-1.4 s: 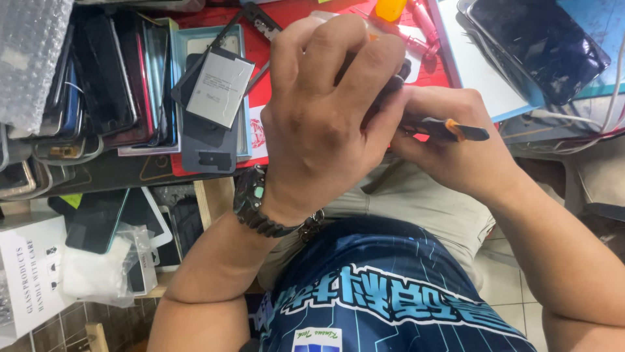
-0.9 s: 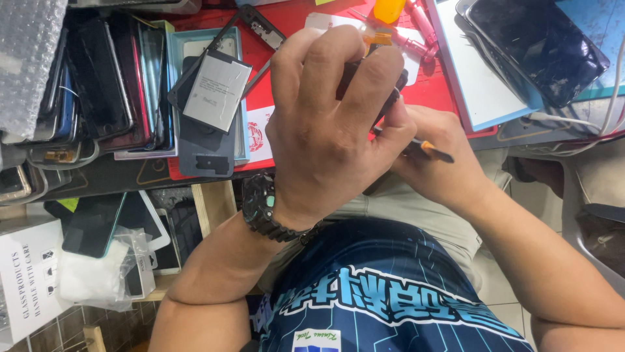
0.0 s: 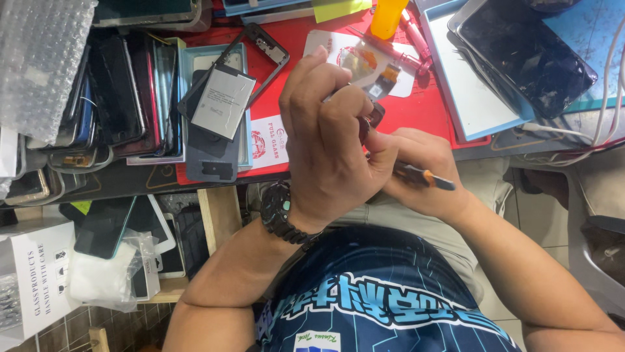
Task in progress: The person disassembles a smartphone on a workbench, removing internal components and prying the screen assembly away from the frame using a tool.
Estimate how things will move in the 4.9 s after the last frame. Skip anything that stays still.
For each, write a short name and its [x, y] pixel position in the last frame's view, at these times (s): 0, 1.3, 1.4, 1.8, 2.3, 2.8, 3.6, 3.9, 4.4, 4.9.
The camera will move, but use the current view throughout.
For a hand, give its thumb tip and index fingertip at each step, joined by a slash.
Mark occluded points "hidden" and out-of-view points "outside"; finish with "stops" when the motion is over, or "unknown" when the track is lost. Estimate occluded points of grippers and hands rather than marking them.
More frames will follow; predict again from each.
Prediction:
black smartphone with cracked screen: [369, 115] [366, 90] [374, 84] [374, 75] [373, 78] [408, 70] [403, 71] [401, 69] [396, 75] [396, 76]
black and orange pry tool: [410, 172] [463, 93] stops
left hand: [371, 117]/[362, 99] [362, 120]/[331, 13] [366, 120]/[342, 17] [369, 131]/[361, 45] [370, 129]/[373, 72] [385, 158]/[372, 63] [369, 148]/[371, 73] [367, 150]/[373, 71] [367, 159]/[367, 77] [370, 161]/[368, 84]
right hand: [376, 173]/[375, 152] [388, 162]/[391, 100] [382, 160]/[373, 107] [374, 143]/[373, 85] [366, 140]/[367, 99] [386, 131]/[386, 83] [381, 130]/[377, 94] [379, 131]/[376, 91] [372, 136]/[376, 89] [369, 141]/[386, 82]

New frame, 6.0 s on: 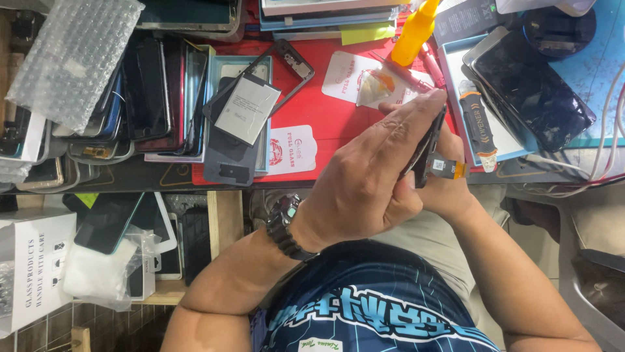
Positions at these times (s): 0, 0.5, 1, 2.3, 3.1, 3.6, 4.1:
black smartphone with cracked screen: [428, 147] [433, 152] [406, 131] [428, 170] [426, 176] [427, 176] [428, 182]
black and orange pry tool: [477, 123] [477, 123] [477, 123] [521, 117] [508, 230] [461, 239] [468, 245]
left hand: [413, 167]/[424, 104] [410, 173]/[438, 103] [405, 156]/[404, 82] [434, 198]/[449, 141] [433, 203]/[445, 149] [433, 207]/[446, 148] [433, 211]/[446, 154]
right hand: [380, 173]/[399, 108] [381, 170]/[393, 111] [391, 174]/[407, 118] [522, 133]/[524, 116] [478, 225]/[483, 197] [455, 217]/[464, 219] [465, 228]/[463, 214]

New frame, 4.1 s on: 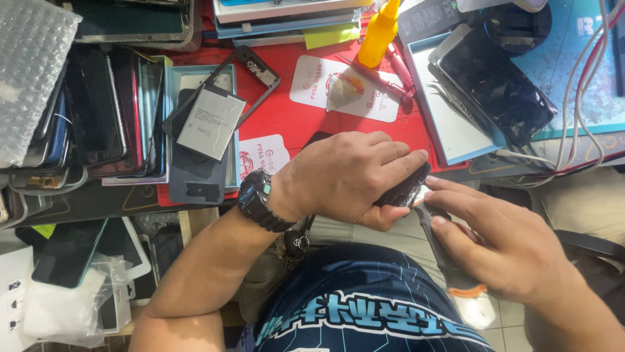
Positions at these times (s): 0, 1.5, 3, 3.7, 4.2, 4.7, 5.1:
black smartphone with cracked screen: [402, 186] [394, 190] [381, 194] [382, 198] [381, 197] [371, 194] [339, 177]
black and orange pry tool: [445, 249] [495, 228] [500, 217] [492, 175] [488, 203] [481, 217] [468, 140]
left hand: [409, 216]/[418, 157] [396, 218]/[411, 156] [375, 221]/[401, 163] [376, 221]/[404, 165] [375, 219]/[400, 164] [359, 223]/[391, 159] [319, 166]/[343, 159]
right hand: [442, 229]/[439, 216] [468, 227]/[477, 202] [478, 206]/[479, 184] [486, 177]/[469, 167] [495, 205]/[459, 183] [457, 208]/[461, 191] [442, 150]/[449, 128]

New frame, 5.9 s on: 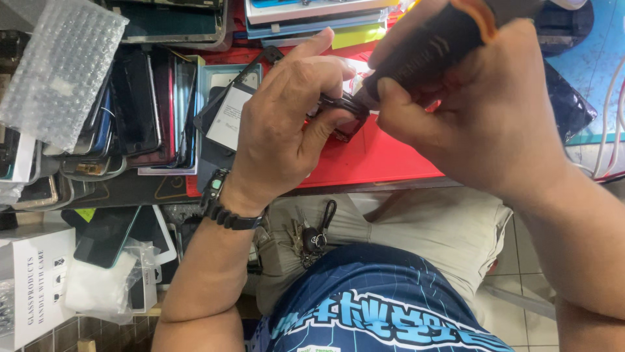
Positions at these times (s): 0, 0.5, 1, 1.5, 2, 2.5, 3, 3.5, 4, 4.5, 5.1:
black smartphone with cracked screen: [339, 110] [333, 111] [334, 108] [333, 108] [334, 96] [336, 117] [335, 94] [338, 94] stops
black and orange pry tool: [428, 51] [430, 98] [421, 76] [365, 54] [395, 110] [305, 69] [361, 36] [417, 72] [422, 72] [437, 113] [441, 111]
left hand: [354, 113]/[340, 77] [346, 115]/[336, 76] [361, 111]/[339, 71] [363, 114]/[346, 66] [360, 103]/[334, 73] [345, 96]/[339, 71] [359, 90]/[338, 57] [357, 96]/[340, 56] [363, 95]/[338, 59] [361, 94]/[342, 54] [361, 100]/[344, 57]
right hand: [378, 87]/[385, 70] [374, 102]/[379, 76] [356, 93]/[380, 78] [357, 94]/[368, 76] [352, 107]/[375, 90] [337, 86]/[338, 56] [346, 68]/[359, 65] [366, 88]/[382, 87] [373, 80]/[383, 85] [378, 103]/[388, 91] [382, 105]/[396, 96]

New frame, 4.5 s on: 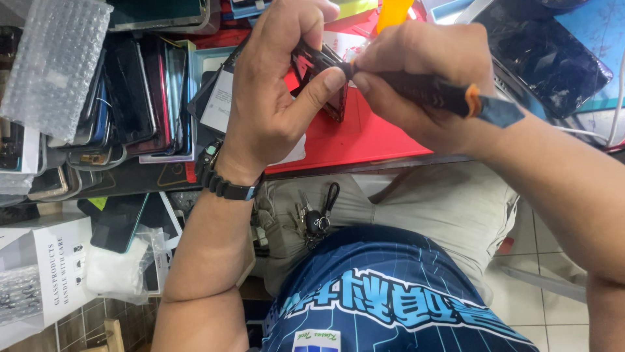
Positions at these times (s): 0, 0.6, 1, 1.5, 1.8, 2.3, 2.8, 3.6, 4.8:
black smartphone with cracked screen: [319, 72] [321, 74] [323, 77] [323, 75] [321, 76] [317, 76] [315, 76] [326, 122] [360, 158]
black and orange pry tool: [425, 91] [433, 87] [429, 77] [425, 144] [428, 71] [414, 60] [418, 51] [461, 54] [434, 59]
left hand: [343, 75]/[319, 34] [343, 81]/[322, 36] [342, 88]/[318, 50] [341, 91]/[319, 50] [342, 89]/[320, 47] [342, 89]/[318, 53] [338, 88]/[314, 52] [335, 174]/[296, 124] [320, 197]/[295, 159]
right hand: [362, 84]/[372, 70] [369, 85]/[381, 75] [356, 88]/[373, 76] [366, 107]/[362, 84] [358, 90]/[368, 74] [361, 98]/[335, 79] [346, 88]/[352, 72] [446, 96]/[490, 88] [383, 196]/[361, 132]

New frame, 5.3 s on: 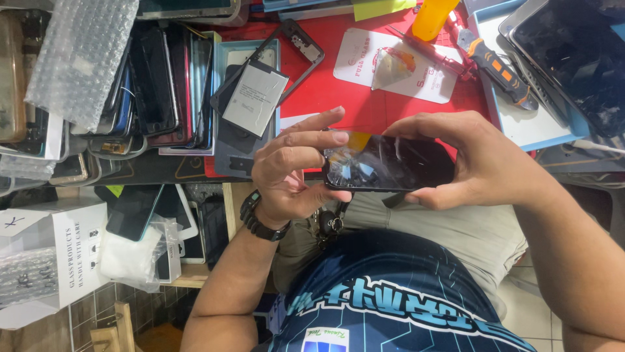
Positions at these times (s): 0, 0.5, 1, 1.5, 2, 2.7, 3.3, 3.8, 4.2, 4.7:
black smartphone with cracked screen: [389, 162] [401, 157] [398, 132] [386, 136] [392, 132] [397, 127] [400, 129] [379, 131] [378, 134] [370, 136]
left hand: [346, 202]/[321, 163] [354, 200]/[326, 162] [355, 157]/[319, 100] [363, 146]/[356, 126] [361, 140]/[362, 134] [403, 146]/[407, 126] [415, 149]/[419, 134] [441, 145]/[438, 125] [436, 141]/[439, 135] [433, 147]/[440, 132]
right hand: [411, 203]/[390, 136] [420, 199]/[407, 125] [408, 159]/[413, 105] [404, 156]/[400, 120] [444, 137]/[436, 118] [444, 128]/[437, 129] [441, 131]/[435, 121] [455, 130]/[447, 121] [454, 138]/[447, 132] [465, 156]/[446, 134]

